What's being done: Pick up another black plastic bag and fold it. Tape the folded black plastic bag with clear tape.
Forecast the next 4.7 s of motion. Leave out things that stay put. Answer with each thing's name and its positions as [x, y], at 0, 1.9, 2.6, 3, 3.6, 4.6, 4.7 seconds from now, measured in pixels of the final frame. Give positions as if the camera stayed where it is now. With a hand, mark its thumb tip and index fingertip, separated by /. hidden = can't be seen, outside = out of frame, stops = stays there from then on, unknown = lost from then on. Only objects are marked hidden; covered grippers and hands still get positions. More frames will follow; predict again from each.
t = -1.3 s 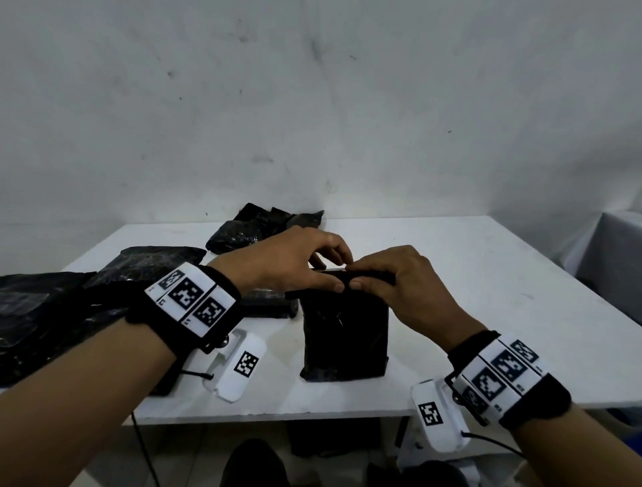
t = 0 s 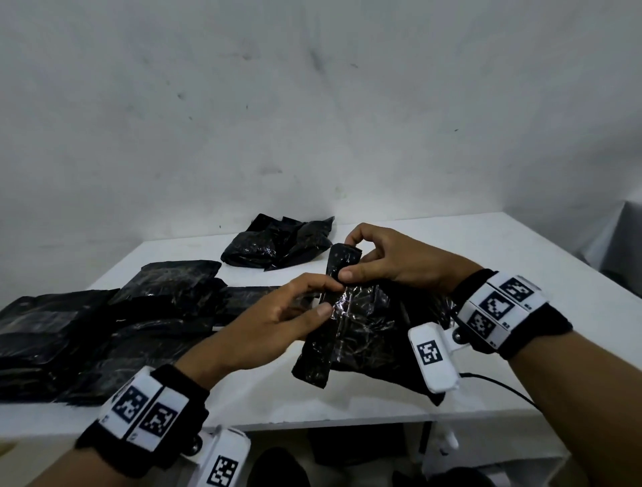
small black plastic bag: [369, 329] [499, 236] [502, 237] [508, 238] [501, 233] [429, 238] [409, 236]
strip of clear tape: hidden hidden [596, 269] [599, 272] [625, 232] [444, 223] [415, 222]
left hand: [332, 310]/[346, 287] [479, 248]/[456, 212] [490, 245]/[462, 219] [493, 243]/[468, 217] [490, 240]/[460, 215] [396, 254]/[392, 204] [380, 253]/[375, 201]
right hand: [340, 277]/[345, 257] [620, 262]/[630, 270] [594, 263]/[597, 266] [618, 268]/[610, 267] [617, 251]/[618, 229] [443, 229]/[433, 172] [416, 230]/[404, 171]

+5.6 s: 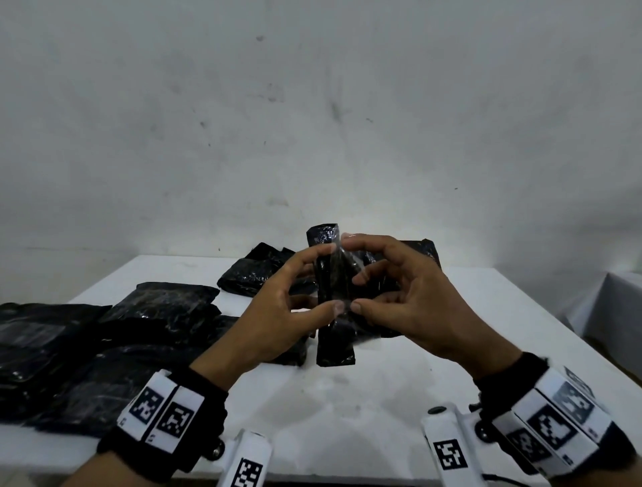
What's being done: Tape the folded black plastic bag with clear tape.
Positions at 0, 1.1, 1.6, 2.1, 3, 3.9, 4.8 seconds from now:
strip of clear tape: [349, 281] [340, 283] [339, 286] [337, 287] [326, 290] [332, 294] [337, 296]
left hand: [339, 306]/[337, 249] [333, 301]/[325, 245] [330, 305]/[325, 251] [329, 303]/[323, 248] [331, 304]/[325, 257] [339, 339]/[332, 252] [346, 340]/[336, 249]
right hand: [353, 310]/[341, 248] [341, 312]/[339, 239] [341, 311]/[332, 246] [340, 318]/[326, 247] [331, 338]/[314, 265] [339, 325]/[334, 250] [340, 311]/[326, 255]

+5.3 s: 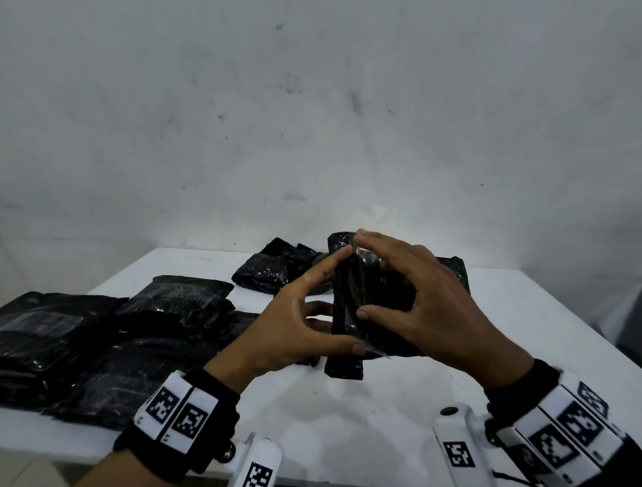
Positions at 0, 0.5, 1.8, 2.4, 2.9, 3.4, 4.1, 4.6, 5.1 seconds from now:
small black plastic bag: [389, 299] [389, 302] [402, 324] [396, 346] [385, 347] [387, 338] [379, 335] [372, 335] [367, 340]
strip of clear tape: [363, 299] [361, 300] [374, 316] [370, 337] [354, 332] [357, 301] [374, 300] [367, 301] [369, 305]
left hand: [364, 347]/[353, 246] [360, 352]/[352, 247] [363, 373]/[361, 258] [359, 393]/[371, 276] [340, 382]/[358, 269] [334, 345]/[332, 243] [348, 306]/[338, 281] [340, 287]/[326, 261] [345, 265]/[308, 229]
right hand: [360, 317]/[355, 236] [359, 322]/[347, 240] [371, 241]/[379, 215] [363, 280]/[360, 272] [358, 268]/[355, 298] [389, 255]/[383, 291] [412, 266]/[393, 279] [409, 274]/[383, 284] [408, 277]/[379, 292]

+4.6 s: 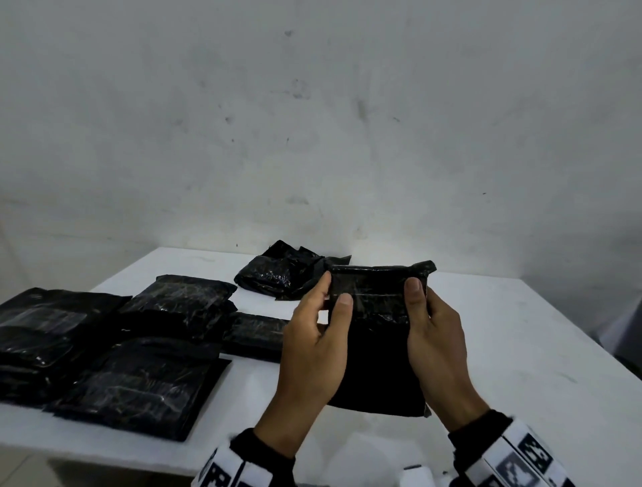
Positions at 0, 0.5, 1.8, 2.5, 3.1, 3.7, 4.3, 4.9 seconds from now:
small black plastic bag: [377, 339] [373, 344] [373, 360] [365, 370] [360, 366] [345, 369] [316, 377] [258, 377]
strip of clear tape: [373, 305] [375, 309] [372, 322] [366, 328] [364, 321] [351, 325] [330, 331] [282, 350]
left hand: [347, 291]/[333, 265] [353, 269]/[316, 232] [356, 282]/[367, 287] [352, 288]/[337, 240] [341, 293]/[321, 253] [332, 288]/[328, 271] [303, 292]/[301, 272] [179, 338]/[181, 344]
right hand: [416, 280]/[389, 289] [415, 283]/[385, 297] [398, 281]/[383, 291] [386, 300]/[386, 260] [391, 300]/[393, 261] [379, 306]/[386, 270] [368, 313]/[364, 283] [320, 349]/[313, 363]

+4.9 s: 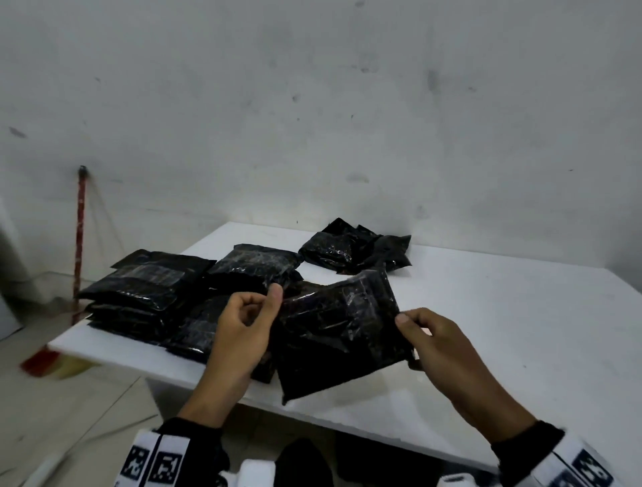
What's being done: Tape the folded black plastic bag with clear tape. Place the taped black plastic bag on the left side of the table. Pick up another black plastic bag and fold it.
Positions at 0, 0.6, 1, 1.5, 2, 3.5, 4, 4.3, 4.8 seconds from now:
small black plastic bag: [338, 333] [240, 311] [233, 308] [236, 309] [238, 310] [204, 294] stops
strip of clear tape: [361, 311] [263, 311] [250, 309] [243, 311] [245, 313] hidden hidden hidden hidden
larger black plastic bag: [333, 247] [333, 247] [333, 247] [333, 247] [333, 247] [345, 243] [342, 244] [346, 222] [408, 207]
left hand: [275, 290]/[270, 299] [201, 313]/[183, 278] [214, 313]/[206, 288] [222, 311]/[228, 290] [221, 310]/[230, 291] [349, 236]/[324, 236] [332, 241]/[316, 240] [335, 215]/[327, 213] [397, 206]/[374, 195]
right hand: [396, 314]/[389, 327] [276, 307]/[287, 296] [264, 306]/[282, 296] [245, 316]/[259, 289] [246, 314]/[259, 291] [395, 253]/[390, 259] [389, 243]/[385, 248] [384, 226]/[384, 235] [415, 219]/[421, 209]

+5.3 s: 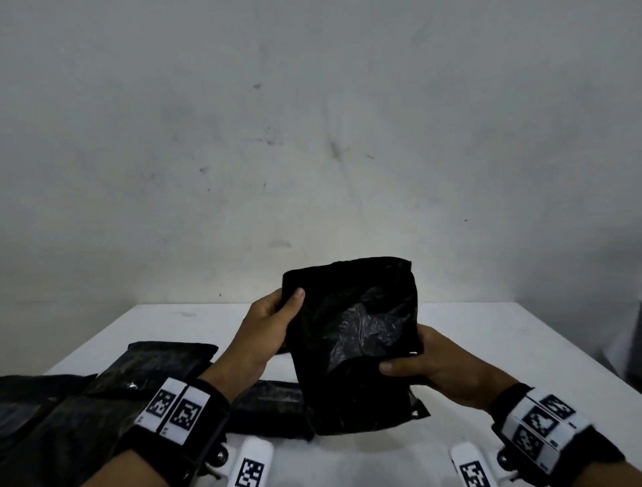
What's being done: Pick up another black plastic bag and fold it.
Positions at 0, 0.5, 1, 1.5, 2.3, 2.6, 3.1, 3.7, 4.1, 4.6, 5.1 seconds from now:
larger black plastic bag: [353, 343] [342, 427] [346, 469] [346, 480] [356, 472] [355, 476] [352, 472] [350, 476] [351, 477] [355, 482] [347, 478]
left hand: [302, 292]/[315, 296] [292, 342]/[314, 348] [268, 382]/[281, 392] [416, 409]/[397, 345] [418, 386]/[414, 348] [425, 399]/[417, 347] [407, 401]/[389, 376] [388, 382]/[381, 375] [389, 379]/[383, 377] [394, 394]/[384, 379] [382, 407]/[371, 397]
right hand: [382, 372]/[371, 338] [408, 378]/[391, 363] [421, 394]/[419, 408] [412, 374]/[404, 368] [429, 370]/[422, 380] [423, 365]/[423, 369] [429, 367]/[417, 374] [416, 393]/[413, 378] [410, 392]/[403, 382] [424, 400]/[431, 402] [435, 415]/[432, 412]

